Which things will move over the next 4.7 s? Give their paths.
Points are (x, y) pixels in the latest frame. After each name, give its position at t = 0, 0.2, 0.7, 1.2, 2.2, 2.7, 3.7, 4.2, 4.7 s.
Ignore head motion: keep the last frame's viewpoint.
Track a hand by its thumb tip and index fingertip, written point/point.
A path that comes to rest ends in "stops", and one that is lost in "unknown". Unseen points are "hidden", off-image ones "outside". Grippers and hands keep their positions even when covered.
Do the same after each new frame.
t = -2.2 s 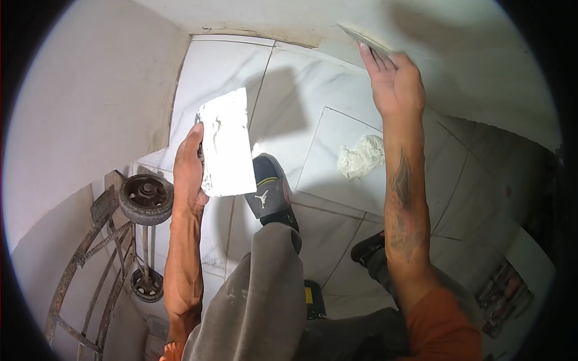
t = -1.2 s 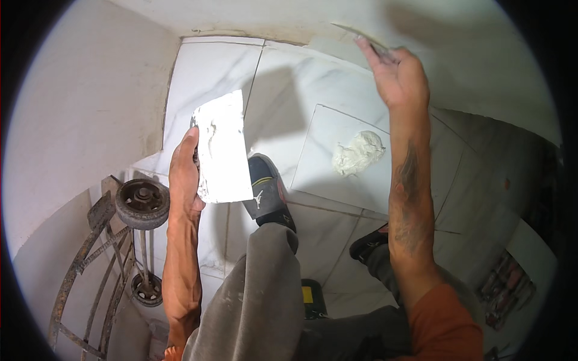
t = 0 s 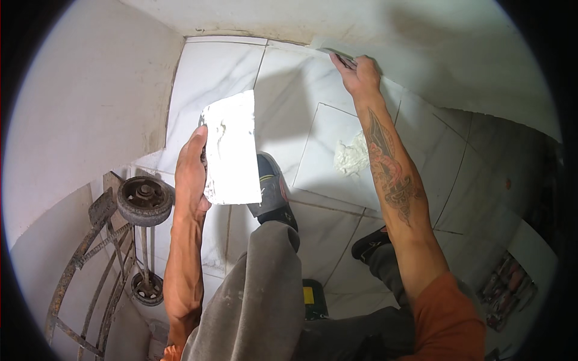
white plaster-coated scraper blade: (230, 150) (227, 151) (233, 149) (238, 140) (250, 144) (242, 141) (225, 133) (215, 132) (213, 131)
dark metal scraper blade: (341, 57) (341, 48) (352, 69) (348, 94) (339, 69) (337, 65) (355, 63) (358, 64) (375, 66)
left hand: (206, 131)/(222, 126) (198, 130)/(217, 126) (202, 129)/(224, 124) (211, 120)/(229, 117) (228, 127)/(243, 127) unknown
right hand: (358, 58)/(349, 50) (365, 52)/(354, 43) (372, 72)/(362, 61) (363, 99)/(354, 94) (336, 80)/(335, 70) (326, 73)/(331, 68) (356, 74)/(353, 64) (363, 72)/(359, 64) (382, 77)/(378, 69)

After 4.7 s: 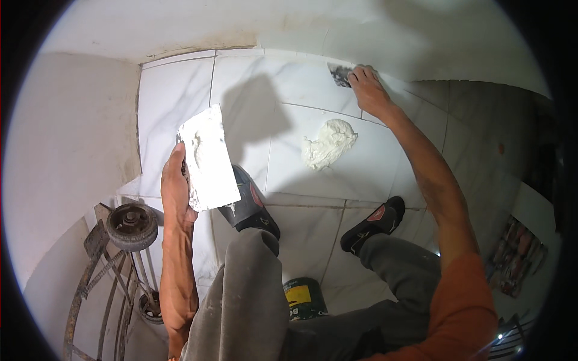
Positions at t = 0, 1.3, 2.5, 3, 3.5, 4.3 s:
white plaster-coated scraper blade: (208, 160) (270, 118) (247, 145) (240, 156) (239, 159) (245, 159)
dark metal scraper blade: (350, 76) (307, 152) (368, 94) (371, 80) (364, 75) (362, 76)
left hand: (180, 145)/(197, 139) (249, 111)/(269, 111) (227, 120)/(245, 122) (222, 133)/(236, 132) (219, 134)/(235, 135) (225, 135)/(242, 133)
right hand: (358, 85)/(353, 78) (327, 148)/(304, 142) (381, 108)/(368, 94) (372, 89)/(368, 77) (370, 84)/(363, 74) (363, 86)/(360, 76)

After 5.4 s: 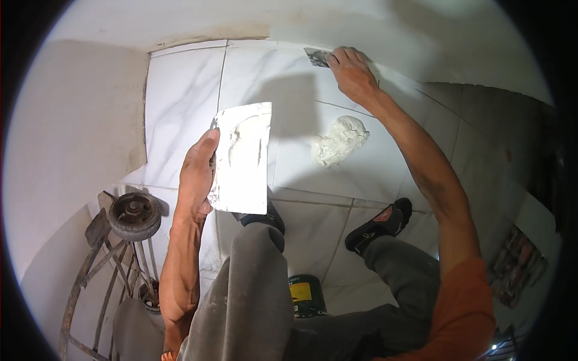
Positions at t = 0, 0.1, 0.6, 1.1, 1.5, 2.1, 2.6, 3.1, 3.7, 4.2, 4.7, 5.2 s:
white plaster-coated scraper blade: (241, 159) (241, 158) (235, 155) (236, 154) (232, 145) (229, 149) (231, 148) (231, 151) (230, 155) (229, 156) (231, 154) (225, 156)
dark metal scraper blade: (331, 59) (327, 54) (313, 52) (294, 50) (297, 72) (336, 67) (332, 61) (336, 45) (345, 64) (353, 47) (401, 50) (371, 72)
left hand: (214, 133)/(235, 131) (214, 133)/(235, 131) (209, 132)/(228, 131) (209, 131)/(229, 127) (206, 126)/(225, 123) (203, 132)/(222, 129) (205, 129)/(223, 127) (205, 131)/(225, 128) (202, 136)/(220, 131) (205, 137)/(220, 131) (206, 134)/(223, 128) (202, 136)/(219, 134)
right hand: (340, 70)/(332, 63) (332, 65)/(325, 60) (316, 64)/(314, 58) (295, 63)/(294, 57) (308, 83)/(304, 77) (343, 68)/(341, 66) (340, 65)/(340, 62) (351, 44)/(348, 40) (354, 66)/(348, 59) (373, 47)/(364, 43) (414, 62)/(409, 52) (382, 78)/(376, 73)

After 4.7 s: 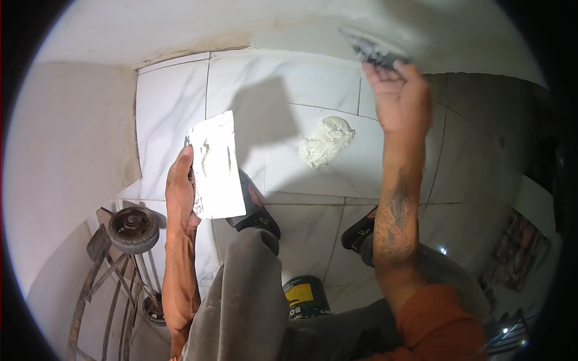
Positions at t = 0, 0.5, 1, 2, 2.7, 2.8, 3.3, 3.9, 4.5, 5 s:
white plaster-coated scraper blade: (214, 168) (209, 169) (210, 168) (215, 173) (219, 176) (220, 177) (215, 182) (214, 182) (216, 187) (217, 186)
dark metal scraper blade: (376, 49) (351, 73) (359, 80) (369, 75) (410, 42) (419, 45) (345, 79) (373, 55) (346, 64) (413, 54)
left hand: (189, 151)/(205, 143) (185, 153)/(202, 149) (185, 151)/(201, 146) (190, 153)/(206, 150) (198, 157)/(215, 151) (195, 158)/(212, 154) (190, 165)/(208, 160) (189, 165)/(206, 159) (190, 169)/(207, 160) (192, 169)/(209, 161)
right hand: (389, 59)/(384, 49) (361, 77)/(356, 73) (368, 83)/(364, 79) (379, 77)/(375, 72) (427, 52)/(423, 44) (440, 60)/(426, 47) (357, 80)/(351, 73) (394, 60)/(381, 51) (363, 61)/(353, 57) (441, 71)/(421, 51)

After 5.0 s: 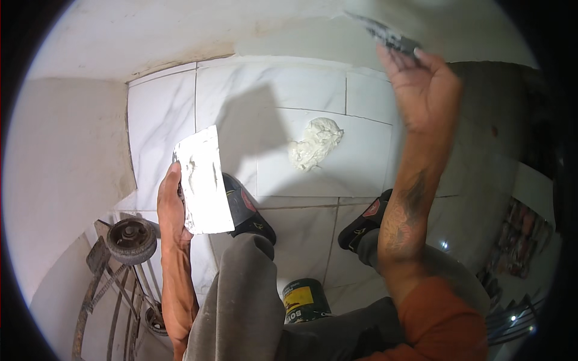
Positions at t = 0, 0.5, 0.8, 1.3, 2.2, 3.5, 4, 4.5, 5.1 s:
white plaster-coated scraper blade: (202, 181) (198, 184) (199, 182) (199, 183) (200, 182) (191, 185) stops
dark metal scraper blade: (387, 36) (350, 75) (355, 65) (405, 39) (338, 47) (260, 62) (252, 37) (291, 67) (301, 37)
left hand: (177, 166)/(194, 158) (173, 169)/(190, 162) (173, 167)/(190, 161) (175, 168)/(192, 161) (172, 165)/(191, 160) (164, 172)/(181, 164) (160, 177)/(175, 167) (162, 179)/(178, 170) (165, 176)/(180, 165)
right hand: (416, 49)/(395, 33) (362, 78)/(356, 71) (368, 65)/(361, 59) (431, 50)/(417, 40) (356, 47)/(349, 41) (267, 60)/(261, 54) (270, 37)/(260, 33) (299, 69)/(293, 62) (312, 36)/(305, 36)

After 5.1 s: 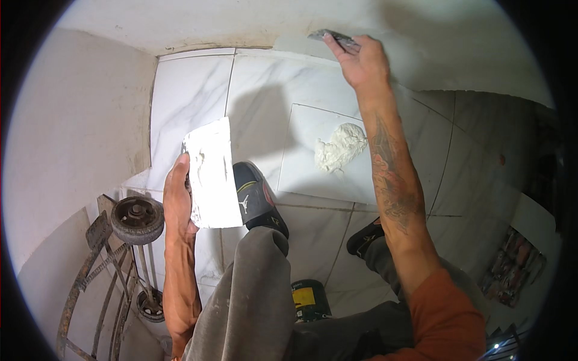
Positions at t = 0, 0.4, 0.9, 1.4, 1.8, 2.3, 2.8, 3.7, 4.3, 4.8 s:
white plaster-coated scraper blade: (211, 175) (213, 171) (236, 143) hidden hidden (485, 358) outside outside outside hidden
dark metal scraper blade: (338, 40) (396, 23) hidden hidden hidden hidden outside hidden hidden (508, 327)
left hand: (185, 158)/(201, 150) (184, 154)/(202, 146) (202, 125)/(234, 118) unknown
right hand: (349, 41)/(341, 39) (446, 37)/(417, 17) unknown

